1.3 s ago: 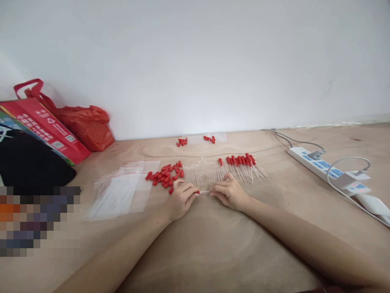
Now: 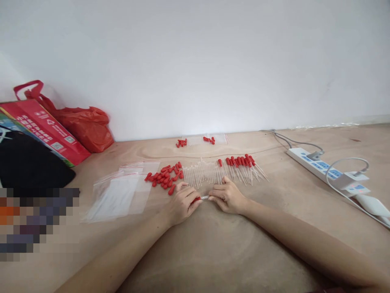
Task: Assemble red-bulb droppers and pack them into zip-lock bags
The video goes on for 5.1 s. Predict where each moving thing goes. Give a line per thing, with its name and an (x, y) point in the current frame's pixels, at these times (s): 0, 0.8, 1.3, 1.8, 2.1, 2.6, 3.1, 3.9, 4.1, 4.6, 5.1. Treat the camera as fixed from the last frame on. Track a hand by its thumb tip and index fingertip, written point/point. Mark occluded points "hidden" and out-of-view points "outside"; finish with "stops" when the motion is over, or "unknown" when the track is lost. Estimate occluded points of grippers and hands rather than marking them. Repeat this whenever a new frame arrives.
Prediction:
red rubber bulb: hidden hidden hidden hidden (172, 187) (176, 186) (199, 183) (198, 186) (199, 189) (200, 192) (199, 195)
clear glass dropper tube: hidden hidden hidden hidden hidden (228, 161) (212, 181) (208, 185) (206, 189) (207, 191) (207, 194)
left hand: (200, 199)/(200, 201) (196, 191)/(197, 191) (190, 189)/(191, 178) (186, 186)/(179, 177) (180, 186)/(174, 181) (176, 187)/(171, 189) (198, 186)/(200, 185) (198, 187)/(200, 188) (200, 190)/(201, 192) (201, 192)/(201, 195) (202, 195)/(202, 198)
right hand: (210, 198)/(209, 199) (206, 194)/(206, 195) (242, 165)/(240, 162) (226, 164)/(229, 170) (221, 162)/(226, 166) (228, 163)/(231, 166) (216, 186)/(209, 182) (215, 190)/(207, 187) (217, 191)/(208, 188) (220, 190)/(208, 188) (213, 193)/(211, 196)

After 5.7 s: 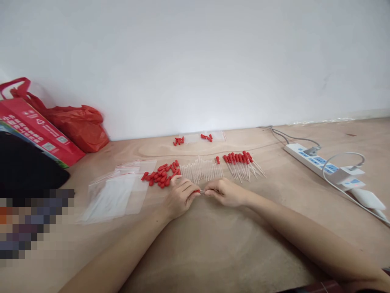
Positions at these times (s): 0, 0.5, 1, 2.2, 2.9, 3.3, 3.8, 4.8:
red rubber bulb: hidden hidden hidden (199, 186) (198, 192) (198, 194) (199, 195) (199, 197)
clear glass dropper tube: hidden hidden hidden (212, 183) (208, 192) (207, 193) (207, 194) (206, 196)
left hand: (198, 192)/(199, 193) (183, 183)/(182, 178) (179, 182)/(177, 178) (196, 190)/(202, 186) (198, 193)/(200, 195) (199, 194)/(201, 196) (198, 194)/(201, 198) (201, 198)/(201, 201)
right hand: (207, 195)/(206, 201) (241, 160)/(242, 158) (222, 164)/(224, 168) (219, 190)/(211, 185) (214, 195)/(206, 193) (214, 195)/(206, 192) (213, 194)/(208, 194) (208, 197)/(208, 202)

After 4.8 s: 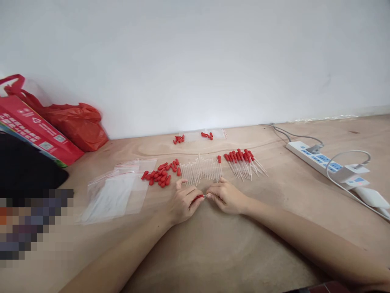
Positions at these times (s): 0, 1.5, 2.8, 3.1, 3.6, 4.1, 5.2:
red rubber bulb: hidden (167, 181) (197, 197) (197, 191) (198, 191) (199, 196) (196, 192)
clear glass dropper tube: hidden hidden (214, 185) (210, 189) (207, 191) (207, 194) (203, 192)
left hand: (202, 197)/(202, 201) (178, 179)/(172, 174) (200, 199)/(200, 190) (199, 193)/(200, 192) (200, 193)/(202, 193) (200, 195)/(202, 199) (199, 193)/(200, 195)
right hand: (209, 196)/(209, 202) (222, 163)/(223, 165) (217, 187)/(216, 188) (215, 192)/(212, 192) (212, 194)/(209, 194) (211, 196)/(207, 194) (206, 195)/(205, 195)

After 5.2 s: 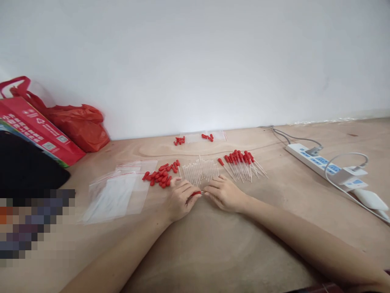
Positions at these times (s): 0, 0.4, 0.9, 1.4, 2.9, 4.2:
red rubber bulb: (197, 193) (224, 156) hidden hidden hidden hidden
clear glass dropper tube: hidden hidden hidden hidden (220, 176) (212, 183)
left hand: (200, 194)/(200, 195) (185, 180)/(182, 174) (182, 180)/(180, 176) (180, 180)/(175, 175) (172, 179)/(171, 176) (193, 185)/(199, 182)
right hand: (207, 195)/(205, 195) (229, 163)/(228, 162) (224, 165)/(227, 164) (220, 165)/(223, 167) (222, 177)/(225, 179) (215, 185)/(217, 185)

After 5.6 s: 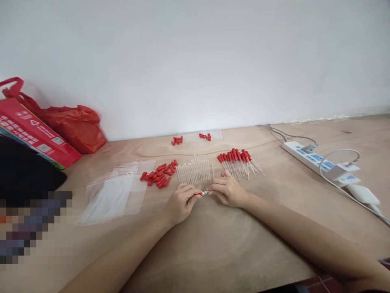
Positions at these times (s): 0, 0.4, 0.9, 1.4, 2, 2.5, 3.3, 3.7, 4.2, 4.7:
red rubber bulb: hidden hidden hidden hidden hidden (183, 182) (195, 188) (197, 194) (197, 197) (197, 198)
clear glass dropper tube: hidden hidden hidden hidden hidden (211, 167) (204, 188) (205, 193) stops
left hand: (201, 195)/(203, 196) (202, 197)/(204, 199) (196, 189)/(198, 189) (173, 180)/(165, 178) (168, 179)/(165, 180) (182, 183)/(181, 185) (196, 189)/(198, 190) (198, 194)/(199, 197) (200, 198)/(199, 200) (200, 197)/(199, 201)
right hand: (210, 193)/(208, 193) (209, 193)/(207, 195) (206, 191)/(202, 191) (230, 162)/(229, 161) (213, 169)/(218, 171) (213, 171)/(216, 173) (209, 192)/(206, 190) (210, 192)/(205, 192) (208, 195)/(208, 198) (205, 196)/(206, 201)

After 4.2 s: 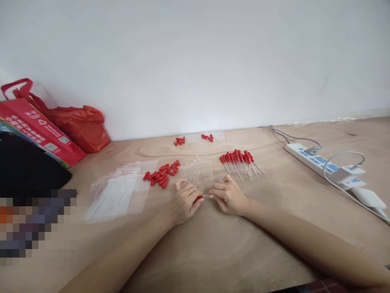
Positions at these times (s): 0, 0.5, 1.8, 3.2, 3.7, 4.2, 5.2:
left hand: (202, 198)/(201, 200) (202, 197)/(201, 201) (170, 180)/(165, 178) (199, 193)/(200, 192) (199, 192)/(200, 193) (201, 196)/(201, 199) (202, 197)/(201, 199)
right hand: (211, 195)/(211, 198) (208, 196)/(209, 201) (221, 163)/(221, 163) (214, 192)/(214, 192) (213, 193)/(213, 194) (212, 194)/(213, 196) (208, 195)/(210, 200)

